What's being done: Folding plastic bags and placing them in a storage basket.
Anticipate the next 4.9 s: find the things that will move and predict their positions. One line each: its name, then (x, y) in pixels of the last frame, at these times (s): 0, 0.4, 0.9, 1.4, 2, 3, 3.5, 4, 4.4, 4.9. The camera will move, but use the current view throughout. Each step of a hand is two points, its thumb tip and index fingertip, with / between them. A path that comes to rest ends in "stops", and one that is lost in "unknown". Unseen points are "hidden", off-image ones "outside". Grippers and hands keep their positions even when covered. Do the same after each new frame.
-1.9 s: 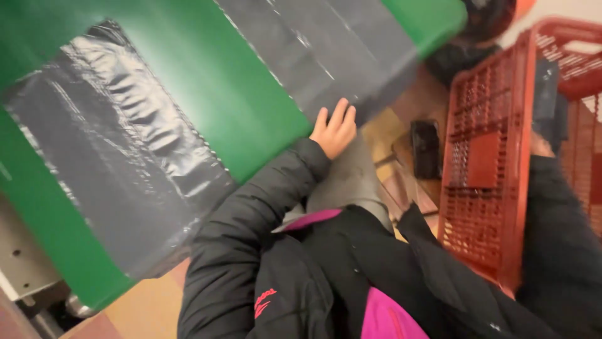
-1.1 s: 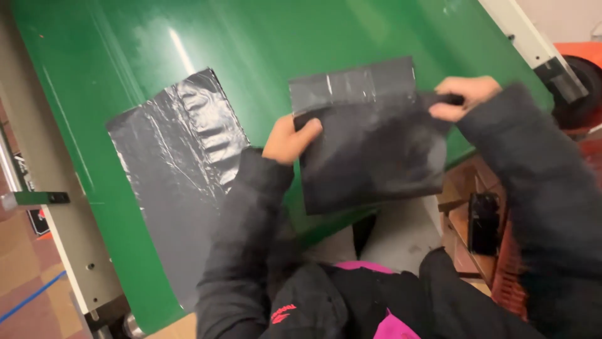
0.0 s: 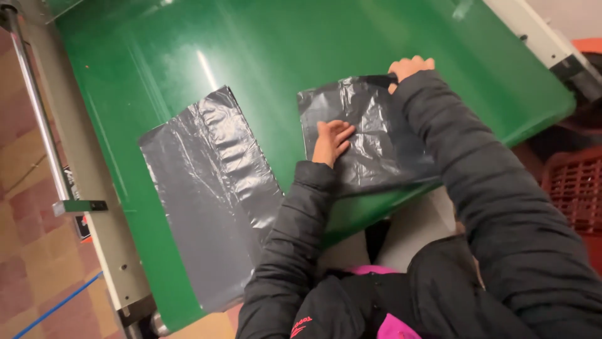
dark gray plastic bag: (369, 134) (377, 163) (383, 175) (395, 197) (384, 180) stops
dark gray plastic bag: (214, 193) (214, 193) (214, 193) (214, 193) (214, 193) (246, 202) (266, 189) (265, 192) (260, 198) (260, 189)
left hand: (319, 120)/(343, 120) (297, 146)/(324, 149) (338, 220)/(332, 217) (355, 188)/(358, 192) (290, 247)/(278, 249) (133, 296)/(160, 273) (197, 207)/(188, 205) (208, 206)/(212, 193) (168, 225)/(192, 211) (223, 254)/(218, 255)
right hand: (391, 91)/(393, 77) (428, 179)/(421, 176) (361, 217)/(353, 201) (406, 224)/(400, 208) (377, 260)/(396, 266) (327, 205)/(316, 203) (260, 150)/(269, 146) (241, 150)/(241, 140) (273, 203)/(264, 204) (243, 250)/(228, 239)

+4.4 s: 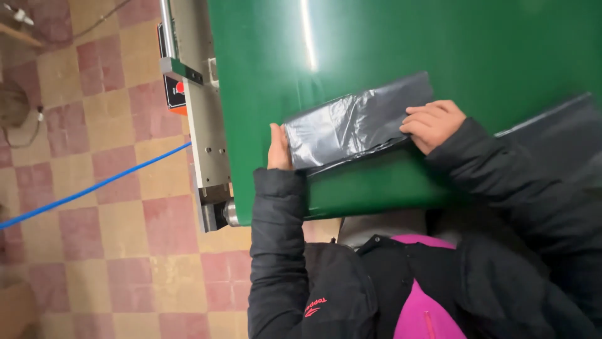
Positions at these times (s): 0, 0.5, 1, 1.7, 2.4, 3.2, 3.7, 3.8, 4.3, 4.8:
dark gray plastic bag: (563, 139) (563, 139) (563, 139) (594, 125) outside hidden hidden hidden hidden hidden
dark gray plastic bag: (357, 124) (363, 110) (366, 107) (540, 108) (510, 133) hidden hidden hidden hidden hidden
dark gray plastic bag: hidden hidden hidden hidden hidden outside outside (556, 73) (514, 122) (497, 114)
left hand: (272, 126)/(291, 119) (327, 171)/(321, 170) (348, 111)/(348, 118) (564, 91)/(542, 84) outside (419, 240)/(421, 240) (526, 216)/(562, 183) (530, 204)/(561, 181) (508, 217)/(528, 209) (455, 85)/(437, 89)
right hand: (413, 130)/(406, 128) (360, 172)/(348, 157) (401, 129)/(397, 128) outside outside unknown

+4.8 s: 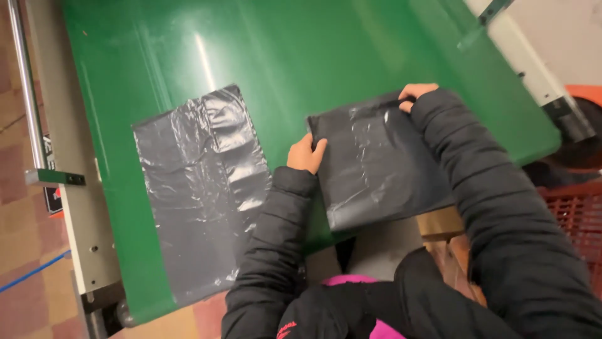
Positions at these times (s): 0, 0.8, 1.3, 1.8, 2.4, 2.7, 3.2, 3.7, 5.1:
dark gray plastic bag: (378, 160) (370, 162) (393, 160) (408, 167) (416, 167) (418, 160) (408, 156) (413, 140) (413, 140)
dark gray plastic bag: (202, 188) (202, 188) (202, 188) (202, 188) (202, 188) (202, 188) (202, 188) (215, 173) (250, 165)
left hand: (325, 140)/(314, 145) (356, 157)/(359, 151) (323, 164)/(329, 162) (378, 208)/(374, 207) (398, 155)/(383, 155) (400, 152)/(384, 146) (287, 272)/(277, 281) (191, 270)/(197, 270) (218, 166)/(214, 156)
right hand: (401, 106)/(401, 97) (383, 106)/(384, 95) (446, 169)/(442, 165) (411, 208)/(401, 189) (437, 190)/(429, 181) (426, 177)/(431, 169) (381, 183)/(385, 161) (288, 250)/(286, 237) (270, 123)/(268, 110)

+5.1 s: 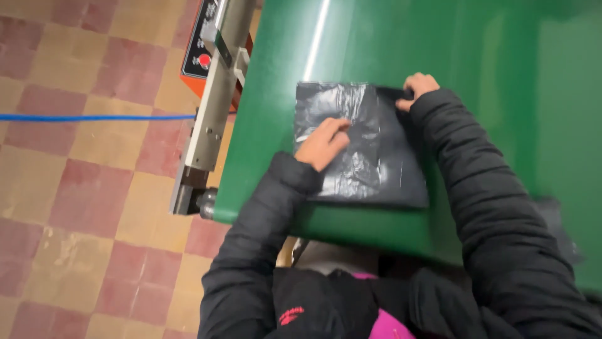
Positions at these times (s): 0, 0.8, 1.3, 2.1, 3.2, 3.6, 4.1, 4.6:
dark gray plastic bag: (362, 144) (383, 160) (409, 172) (596, 221) hidden hidden hidden hidden
left hand: (342, 137)/(340, 121) (321, 189)/(326, 167) (381, 170)/(382, 185) (570, 187)/(569, 177) outside (435, 198)/(433, 188) (482, 266)/(499, 236) (474, 259)/(511, 224)
right hand: (399, 105)/(407, 90) (425, 188)/(419, 183) (386, 215)/(376, 205) (601, 227)/outside unknown

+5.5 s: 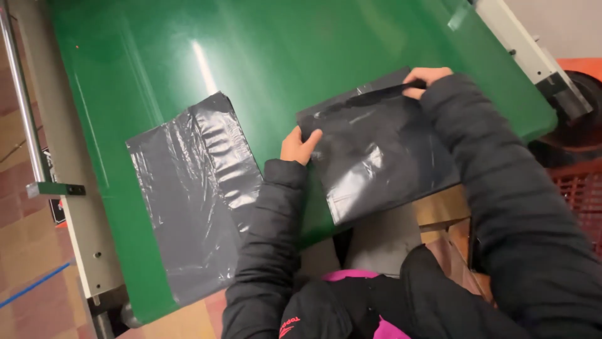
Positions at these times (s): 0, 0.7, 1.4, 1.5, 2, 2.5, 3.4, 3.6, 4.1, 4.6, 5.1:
dark gray plastic bag: (381, 146) (373, 153) (394, 148) (394, 149) (405, 159) (411, 165) (410, 138) stops
dark gray plastic bag: (198, 198) (198, 198) (198, 198) (198, 198) (198, 198) (198, 198) (228, 182) (226, 195) (213, 186) (220, 159) (223, 156)
left hand: (316, 129)/(312, 126) (342, 154)/(332, 142) (326, 164)/(325, 157) (351, 180)/(332, 162) (387, 192)/(385, 191) (390, 155)/(374, 156) (202, 279)/(202, 283) (204, 278)/(210, 278) (161, 215)/(178, 213) (190, 181)/(190, 180) (212, 173)/(203, 159)
right hand: (406, 93)/(407, 84) (378, 101)/(381, 86) (441, 156)/(435, 151) (441, 159)/(434, 155) (386, 202)/(377, 186) (425, 185)/(425, 183) (316, 241)/(315, 234) (320, 258)/(311, 250) (321, 142)/(314, 145) (282, 127)/(285, 129) (266, 117)/(265, 99)

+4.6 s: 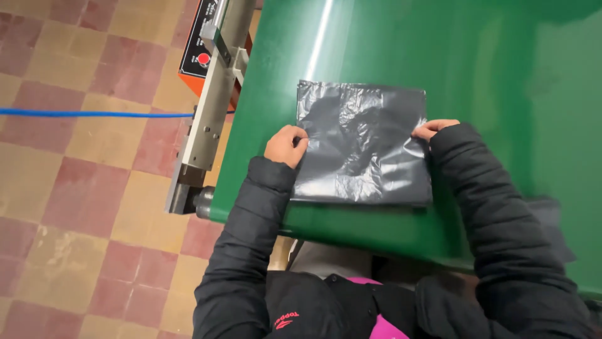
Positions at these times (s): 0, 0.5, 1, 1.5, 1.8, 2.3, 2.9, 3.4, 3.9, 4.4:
dark gray plastic bag: (550, 226) (550, 226) (550, 226) (550, 226) (550, 226) (550, 226) (541, 178) (505, 193) outside outside
dark gray plastic bag: (362, 143) (367, 143) (377, 156) (403, 170) (419, 188) (419, 159) outside (572, 214) outside outside
left hand: (306, 140)/(305, 139) (348, 154)/(344, 134) (275, 123)/(313, 124) (335, 196)/(338, 184) (358, 218)/(354, 213) (396, 142)/(379, 138) (537, 149)/(529, 138) (527, 181)/(528, 160) outside (499, 216)/(505, 206)
right hand: (417, 129)/(415, 131) (400, 105)/(410, 85) (423, 165)/(420, 161) (424, 189)/(420, 183) (370, 216)/(363, 203) (416, 170)/(410, 163) (582, 192)/outside (547, 212)/(600, 211) outside outside

